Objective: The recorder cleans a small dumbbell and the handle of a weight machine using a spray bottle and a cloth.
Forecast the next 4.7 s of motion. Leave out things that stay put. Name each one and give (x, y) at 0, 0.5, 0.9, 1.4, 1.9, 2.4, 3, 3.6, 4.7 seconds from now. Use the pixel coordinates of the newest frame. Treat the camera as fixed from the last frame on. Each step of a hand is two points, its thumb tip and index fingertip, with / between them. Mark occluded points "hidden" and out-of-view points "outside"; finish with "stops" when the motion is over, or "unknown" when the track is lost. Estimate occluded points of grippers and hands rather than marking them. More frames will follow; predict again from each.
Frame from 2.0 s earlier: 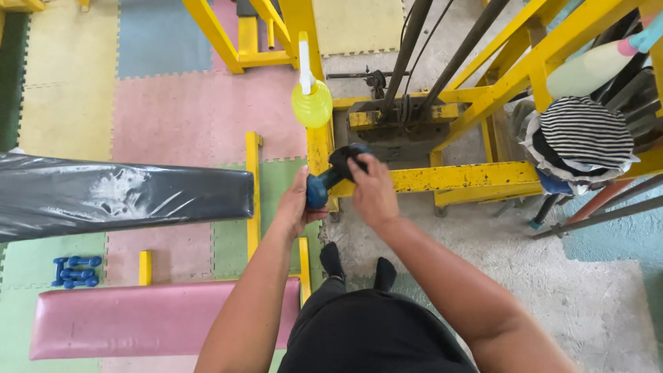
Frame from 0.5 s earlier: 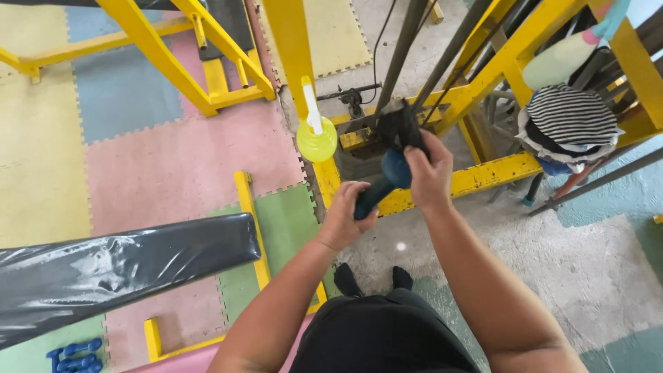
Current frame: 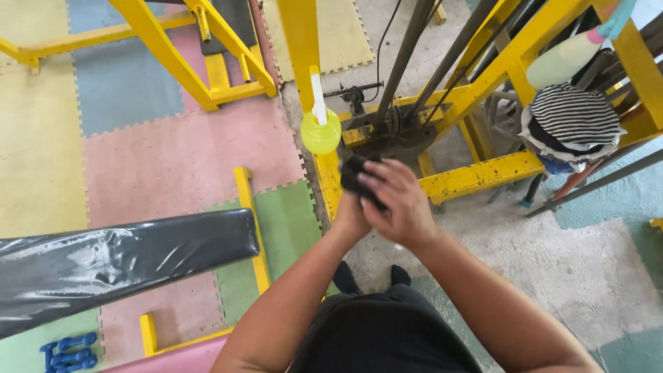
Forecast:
small blue dumbbell: (379, 187) (371, 194) (379, 196) (370, 190) (381, 190) (373, 190) (361, 189) (351, 190) (373, 181)
black cleaning cloth: (360, 179) (354, 164) (369, 149) (369, 163) (375, 175) (381, 187) (386, 191) (372, 188) (383, 210)
left hand: (381, 197)/(375, 179) (388, 201)/(382, 183) (393, 213)/(355, 170) (390, 202)/(358, 168) (398, 196)/(372, 166) (385, 191)/(357, 164) (376, 185)/(345, 158) (360, 185)/(329, 159) (393, 186)/(362, 155)
right hand: (366, 200)/(364, 178) (358, 168)/(363, 163) (381, 147)/(371, 150) (379, 167)/(365, 167) (377, 201)/(365, 191) (388, 204)/(373, 194) (386, 198)/(385, 174) (374, 199)/(370, 174) (397, 229)/(381, 205)

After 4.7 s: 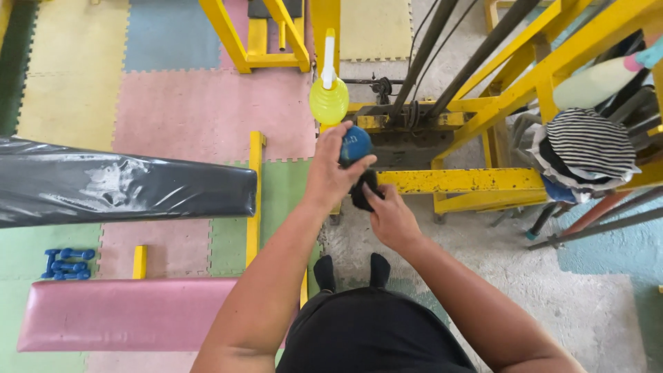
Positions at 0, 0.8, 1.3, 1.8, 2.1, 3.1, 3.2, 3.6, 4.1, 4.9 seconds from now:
small blue dumbbell: (356, 153) (361, 157) (366, 158) (370, 160) (373, 159) (363, 154) (362, 153) (361, 175) (354, 209) (365, 164)
black cleaning cloth: (366, 191) (382, 181) (377, 188) (381, 179) (371, 197) (371, 179) (370, 183) (372, 199) (343, 209) (402, 159)
left hand: (375, 162)/(352, 125) (377, 161)/(348, 129) (382, 160)/(354, 128) (376, 173)/(373, 132) (386, 168)/(376, 128) (381, 149)/(356, 147) (380, 148)/(355, 145) (379, 170)/(352, 167) (350, 253)/(338, 235) (382, 188)/(357, 134)
right hand: (375, 212)/(365, 186) (383, 189)/(385, 167) (386, 205)/(379, 179) (377, 197)/(375, 175) (380, 214)/(373, 187) (368, 192)/(369, 171) (370, 203)/(369, 181) (379, 182)/(357, 178) (370, 187)/(350, 194) (402, 157)/(400, 153)

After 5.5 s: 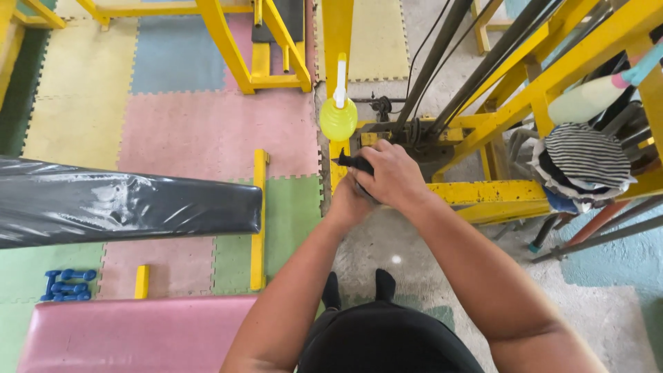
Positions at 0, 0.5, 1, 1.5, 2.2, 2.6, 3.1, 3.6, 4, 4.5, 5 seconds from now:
small blue dumbbell: (360, 190) (383, 181) (359, 186) (355, 179) (358, 183) (355, 173) (357, 173) (360, 173) (358, 167) (349, 177) (348, 151)
black cleaning cloth: (357, 166) (406, 141) (357, 167) (380, 138) (345, 145) (375, 133) (342, 161) (361, 138) (381, 130) (342, 148) (365, 146)
left hand: (386, 197)/(379, 178) (395, 202)/(383, 174) (374, 205)/(367, 180) (364, 197)/(353, 166) (367, 196)/(356, 168) (365, 196)/(354, 167) (369, 189)/(364, 170) (370, 189)/(361, 161) (368, 188)/(360, 159) (365, 188)/(354, 157) (367, 174)/(353, 146)
right hand: (353, 173)/(361, 158) (418, 123)/(399, 135) (351, 168)/(361, 158) (391, 114)/(374, 131) (342, 142)/(350, 137) (379, 120)/(373, 126) (338, 164)/(343, 150) (359, 132)/(365, 129) (385, 117)/(376, 132) (337, 147)/(347, 142) (364, 147)/(369, 135)

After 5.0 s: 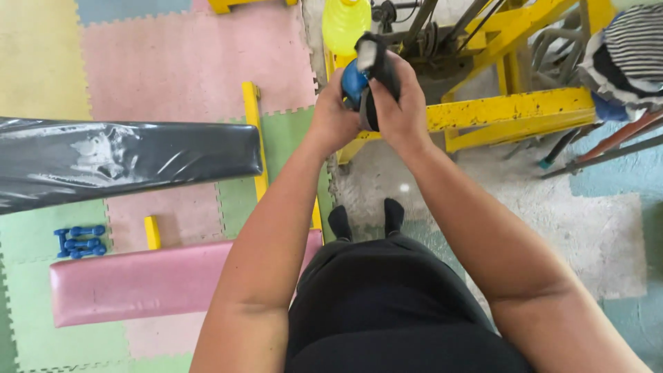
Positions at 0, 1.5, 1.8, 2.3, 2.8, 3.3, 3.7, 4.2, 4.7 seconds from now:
small blue dumbbell: (355, 84) (364, 92) (367, 93) (353, 105) (357, 108) (350, 101) (361, 107) (378, 133) (367, 115)
black cleaning cloth: (376, 75) (383, 89) (380, 135) (374, 125) (382, 110) (373, 147) (383, 139) (395, 128) (383, 145)
left hand: (380, 111)/(360, 77) (394, 101)/(350, 72) (392, 104)/(348, 64) (377, 113)/(345, 73) (367, 126)/(358, 69) (364, 122)/(351, 68) (385, 135)/(360, 77) (378, 162)/(399, 104) (386, 138)/(367, 79)
right hand: (376, 76)/(381, 59) (371, 116)/(370, 98) (393, 151)/(381, 126) (378, 135)/(369, 117) (383, 128)/(376, 98) (384, 167)/(371, 143) (356, 132)/(365, 101) (388, 139)/(384, 120) (389, 157)/(379, 138)

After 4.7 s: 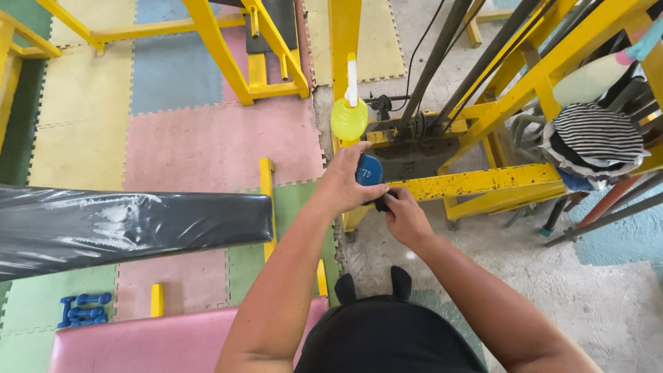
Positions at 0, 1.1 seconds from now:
black cleaning cloth: (384, 200) (390, 180)
left hand: (384, 190)/(368, 145) (381, 205)/(383, 170)
right hand: (390, 211)/(381, 194) (374, 196)/(375, 180)

